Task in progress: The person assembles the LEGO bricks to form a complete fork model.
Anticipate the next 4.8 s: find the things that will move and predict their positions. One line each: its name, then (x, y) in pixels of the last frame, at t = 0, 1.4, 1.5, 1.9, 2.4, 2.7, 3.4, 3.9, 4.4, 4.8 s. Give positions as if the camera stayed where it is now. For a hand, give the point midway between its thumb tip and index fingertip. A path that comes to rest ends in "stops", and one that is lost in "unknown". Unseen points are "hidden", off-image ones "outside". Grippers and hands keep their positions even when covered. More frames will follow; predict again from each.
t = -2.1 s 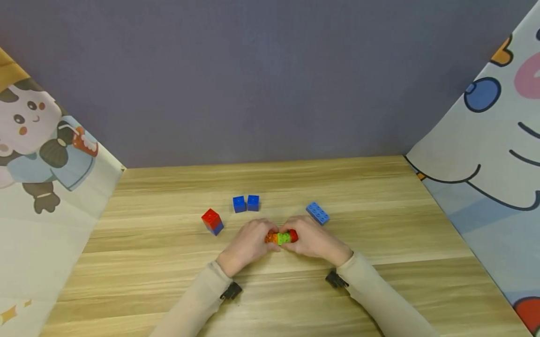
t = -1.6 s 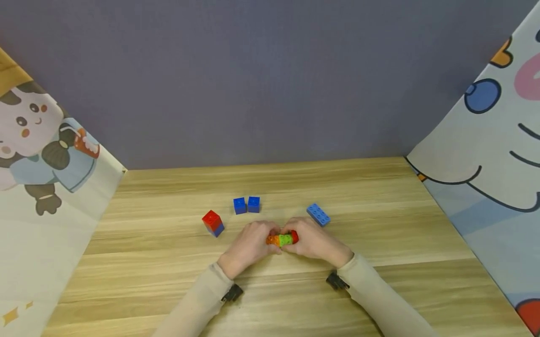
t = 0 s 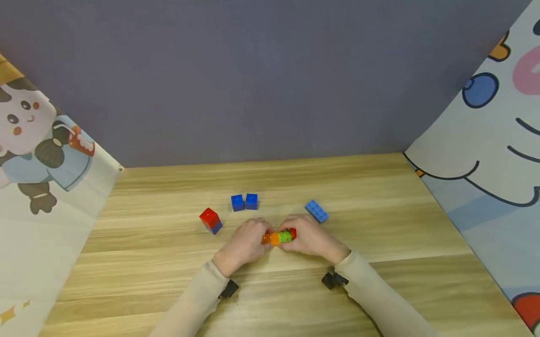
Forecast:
dark blue square LEGO brick: (251, 201) (251, 201) (251, 201) (254, 201) (258, 203) (260, 205) (269, 217) (274, 226) (277, 232) (277, 233)
left hand: (275, 243) (256, 199) (255, 199) (256, 200) (261, 202) (264, 204) (275, 217) (281, 227) (283, 233) (283, 235)

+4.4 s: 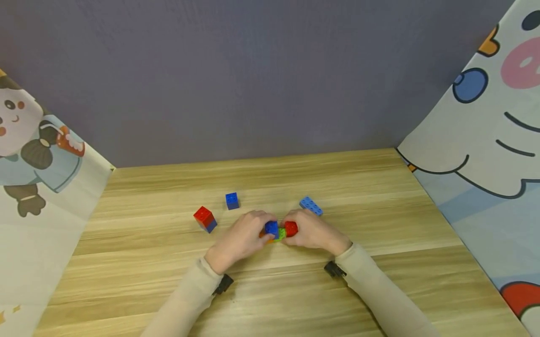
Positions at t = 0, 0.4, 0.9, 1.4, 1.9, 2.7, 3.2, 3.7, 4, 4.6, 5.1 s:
red and blue LEGO stack: (205, 219) (205, 219) (205, 219) (205, 219) (205, 219) (205, 219) (196, 212) stops
left hand: (278, 230) (278, 232) (279, 232) (280, 232) (277, 233) (265, 215) (241, 199) (235, 200) (235, 200) (237, 199) (241, 204)

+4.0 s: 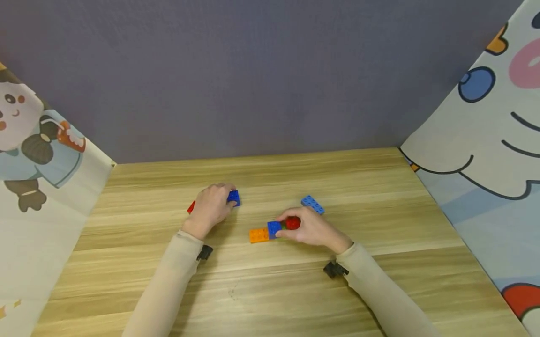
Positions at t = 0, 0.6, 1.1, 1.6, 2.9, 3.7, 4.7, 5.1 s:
dark blue square LEGO brick: (234, 198) (235, 198) (240, 202) (244, 209) (255, 226) (257, 231) stops
left hand: (236, 197) (239, 197) (243, 202) (248, 210) (258, 228) (261, 234) stops

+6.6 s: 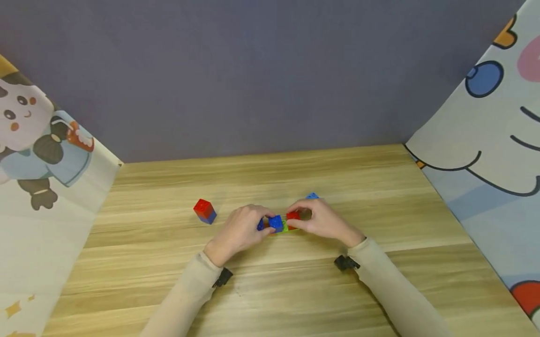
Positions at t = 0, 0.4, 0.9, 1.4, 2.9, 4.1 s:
light blue long LEGO brick: (313, 198) (313, 198) (317, 204) (318, 203) (312, 200) (290, 219)
right hand: (289, 220) (309, 203) (322, 202) (322, 206) (320, 204) (297, 224)

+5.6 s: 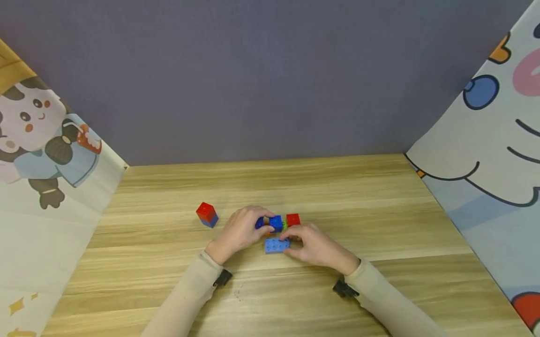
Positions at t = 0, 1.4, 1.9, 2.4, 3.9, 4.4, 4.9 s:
orange long LEGO brick: hidden (264, 224) (267, 231) (267, 234) (268, 242) stops
green and red LEGO piece: (291, 221) (291, 223) (293, 232) (295, 236) stops
dark blue square LEGO brick: (276, 223) (274, 223) (277, 231) (278, 235) (277, 238) stops
dark blue square LEGO brick: (259, 224) (256, 224) (258, 231) (259, 235) (262, 240) stops
left hand: (277, 225) (275, 225) (278, 233) (279, 238) (274, 249) stops
right hand: (283, 249) (300, 223) (301, 231) (302, 236) (281, 238) (278, 240) (278, 242)

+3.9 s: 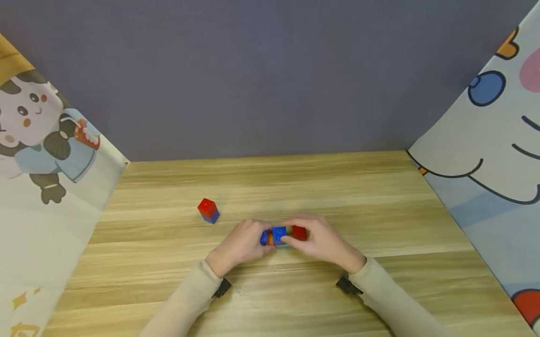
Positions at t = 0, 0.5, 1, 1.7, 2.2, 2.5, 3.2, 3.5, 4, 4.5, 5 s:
left hand: (276, 246) (277, 247) (278, 246) (276, 248) (277, 248) (278, 246) (272, 241) (267, 239) (243, 217) (213, 205) (211, 206)

